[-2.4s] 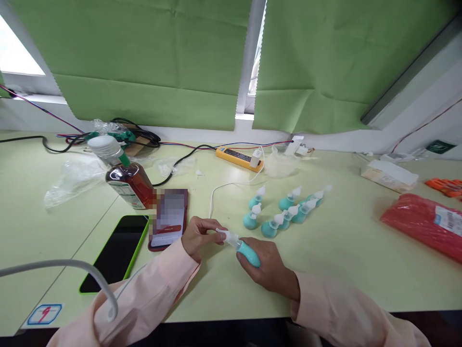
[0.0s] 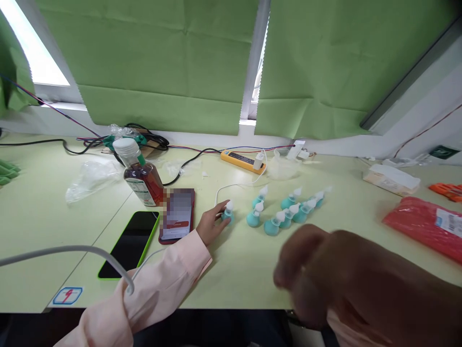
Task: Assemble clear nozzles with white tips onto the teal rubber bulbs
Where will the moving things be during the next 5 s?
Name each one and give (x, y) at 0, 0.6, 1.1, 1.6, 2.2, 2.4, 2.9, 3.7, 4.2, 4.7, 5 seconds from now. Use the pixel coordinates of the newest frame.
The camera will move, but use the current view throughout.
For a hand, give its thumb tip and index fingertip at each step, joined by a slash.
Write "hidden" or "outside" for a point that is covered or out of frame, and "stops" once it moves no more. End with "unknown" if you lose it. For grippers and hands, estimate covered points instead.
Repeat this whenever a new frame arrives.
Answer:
teal bulb with nozzle: (228, 213) (227, 213) (225, 213) (225, 211) (246, 211) (245, 203) (234, 187) (230, 192) stops
teal bulb with nozzle: (253, 218) (253, 218) (253, 218) (253, 218) (252, 201) (251, 196) (242, 190) (237, 188) stops
teal bulb with nozzle: (258, 201) (258, 201) (258, 201) (258, 201) (258, 201) (254, 192) (249, 191) stops
teal bulb with nozzle: (272, 226) (272, 226) (272, 226) (272, 226) (269, 223) (269, 221) (263, 202) (267, 195) stops
teal rubber bulb: (286, 220) (286, 220) (286, 220) (286, 220) (287, 216) (285, 213) (278, 207) (274, 207) stops
teal rubber bulb: (287, 202) (287, 202) (287, 202) (287, 202) (287, 202) (287, 202) (287, 202) (287, 202) (284, 187) (284, 182) (284, 182)
teal bulb with nozzle: (301, 213) (301, 213) (301, 213) (301, 213) (301, 213) (301, 213) (301, 213) (300, 214) (304, 210) (310, 206) (310, 206)
left hand: (230, 219)/(230, 201) (229, 220)/(228, 204) (227, 218)/(228, 207) (236, 221)/(227, 198) (253, 215)/(250, 209) (258, 211)/(248, 201) (238, 187)/(234, 179) (247, 205)/(244, 186) (244, 222)/(251, 210) (235, 215)/(232, 192) (233, 199)/(226, 181)

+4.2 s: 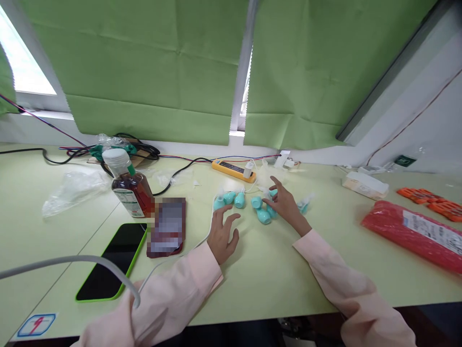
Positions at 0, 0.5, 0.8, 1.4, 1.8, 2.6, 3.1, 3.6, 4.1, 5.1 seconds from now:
teal bulb with nozzle: (256, 202) (256, 202) (256, 202) (260, 199) (247, 205) stops
teal rubber bulb: (263, 215) (263, 215) (263, 215) (263, 215) (264, 211) (265, 202) (261, 205) stops
teal rubber bulb: (272, 195) (272, 190) (272, 190) (272, 190) (272, 190) (272, 190) (272, 194) (271, 197) (281, 205) (246, 233)
clear plastic nozzle: hidden hidden hidden hidden hidden hidden hidden hidden (279, 197) (233, 229)
left hand: (235, 231)/(242, 218) (227, 224)/(223, 201) (224, 208)/(217, 190) (218, 205)/(217, 195) (217, 205)/(210, 188) (229, 217)/(234, 208) (230, 218)/(236, 212) (237, 234)/(244, 231) (234, 232)/(237, 230) (229, 224)/(226, 222)
right hand: (265, 199)/(271, 178) (296, 201)/(331, 182) (260, 201)/(263, 192) (257, 200)/(258, 194) (245, 212)/(251, 211) (265, 200)/(267, 202) (276, 198)/(269, 188) (269, 200)/(271, 194) (272, 209)/(274, 199) (241, 240)/(237, 235)

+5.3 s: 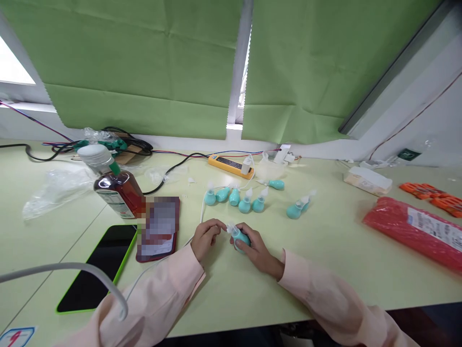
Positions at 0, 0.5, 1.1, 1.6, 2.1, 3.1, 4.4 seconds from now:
teal rubber bulb: (241, 238) (244, 245) (242, 244) (241, 249) (239, 250) (246, 235) (239, 263)
clear plastic nozzle: (232, 229) (236, 231) (235, 232) (235, 234) (234, 235) (244, 219) (228, 259)
small white nozzle tip: (217, 228) (218, 239) (214, 242) (213, 242) (213, 241) (214, 241) (212, 226)
left hand: (221, 230)/(227, 230) (232, 237)/(234, 238) (229, 234)/(231, 239) (228, 235)/(230, 240) (227, 238)/(228, 241) (227, 236)/(227, 241) (231, 234)/(218, 252)
right hand: (235, 240)/(234, 236) (241, 235)/(237, 242) (236, 235)/(235, 243) (236, 236)/(235, 246) (235, 237)/(233, 245) (244, 224)/(241, 231) (228, 272)/(230, 270)

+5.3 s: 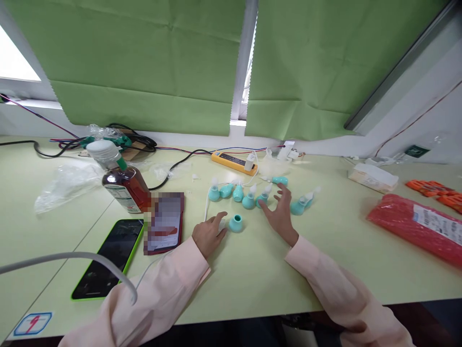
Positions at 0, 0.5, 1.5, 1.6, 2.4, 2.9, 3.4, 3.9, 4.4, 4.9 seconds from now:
teal rubber bulb: (263, 200) (260, 238) (251, 244) (251, 244) (249, 242) (250, 242) (248, 245) (264, 230) (254, 242) (251, 250)
clear plastic nozzle: (267, 192) (250, 229) (240, 230) (239, 228) (239, 229) (241, 229) (239, 231) (255, 218) (237, 237) (231, 247)
left hand: (224, 228)/(225, 215) (233, 244)/(227, 238) (233, 238)/(226, 228) (234, 237)/(229, 229) (234, 238)/(240, 236) (234, 236)/(240, 234) (233, 237)/(234, 242) (229, 234)/(231, 238) (222, 228)/(228, 219) (226, 228)/(223, 251)
right hand: (261, 201)/(276, 187) (253, 238)/(251, 233) (244, 238)/(247, 233) (245, 234)/(245, 233) (241, 241)/(244, 237) (242, 241)/(245, 236) (239, 246)/(244, 239) (254, 228)/(260, 220) (244, 247)/(246, 237) (241, 258)/(246, 248)

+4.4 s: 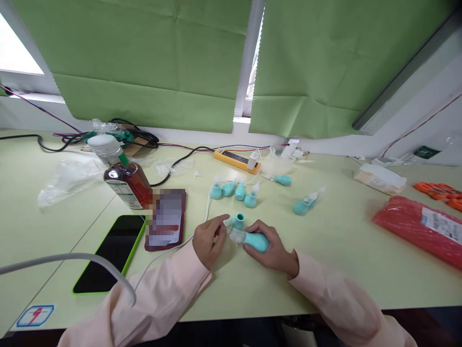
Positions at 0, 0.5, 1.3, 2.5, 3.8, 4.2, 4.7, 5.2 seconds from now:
teal rubber bulb: (256, 242) (253, 250) (265, 222) (250, 219) (273, 220) (256, 225) (238, 223) (250, 210)
teal rubber bulb: (238, 222) (238, 222) (238, 222) (260, 219) (265, 209) stops
clear plastic nozzle: (238, 236) (233, 247) (233, 240) (227, 235) stops
left hand: (223, 226)/(229, 218) (228, 226)/(224, 250) (240, 244)/(232, 247) (228, 234)/(224, 228) (229, 233)/(224, 228) (230, 234)/(226, 229) stops
right hand: (246, 246)/(248, 236) (243, 257)/(247, 248) (256, 223)/(258, 214) (250, 220)/(251, 212) (272, 208)/(275, 195) (302, 194)/(317, 186) (235, 224)/(234, 211) (250, 220)/(246, 209)

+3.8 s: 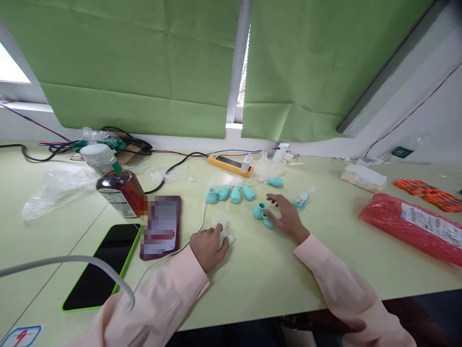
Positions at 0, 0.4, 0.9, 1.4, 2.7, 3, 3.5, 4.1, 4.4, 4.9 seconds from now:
teal rubber bulb: (268, 222) (251, 227) (234, 226) (246, 213) stops
teal bulb with nozzle: (297, 204) (297, 204) (297, 204) (297, 204) (237, 252) (242, 255) (242, 255) (242, 257) (242, 258) (248, 244)
small white nozzle tip: hidden hidden hidden hidden (239, 221) (235, 226) (237, 225) (234, 229) (234, 230) (237, 227)
left hand: (225, 237)/(220, 232) (227, 237)/(223, 233) (227, 238)/(223, 235) (227, 238)/(223, 236) (238, 246)/(232, 249) (235, 241)/(235, 242) (233, 240)/(238, 239) (231, 241)/(234, 246) (229, 245)/(233, 249) (221, 229)/(225, 227)
right hand: (267, 210)/(268, 197) (294, 195)/(307, 187) (231, 227)/(229, 215) (246, 223)/(242, 212) (239, 229)/(232, 224) (239, 233)/(228, 226) (240, 232)/(230, 224) (237, 236)/(227, 230) (236, 236)/(227, 231) (240, 234)/(232, 225)

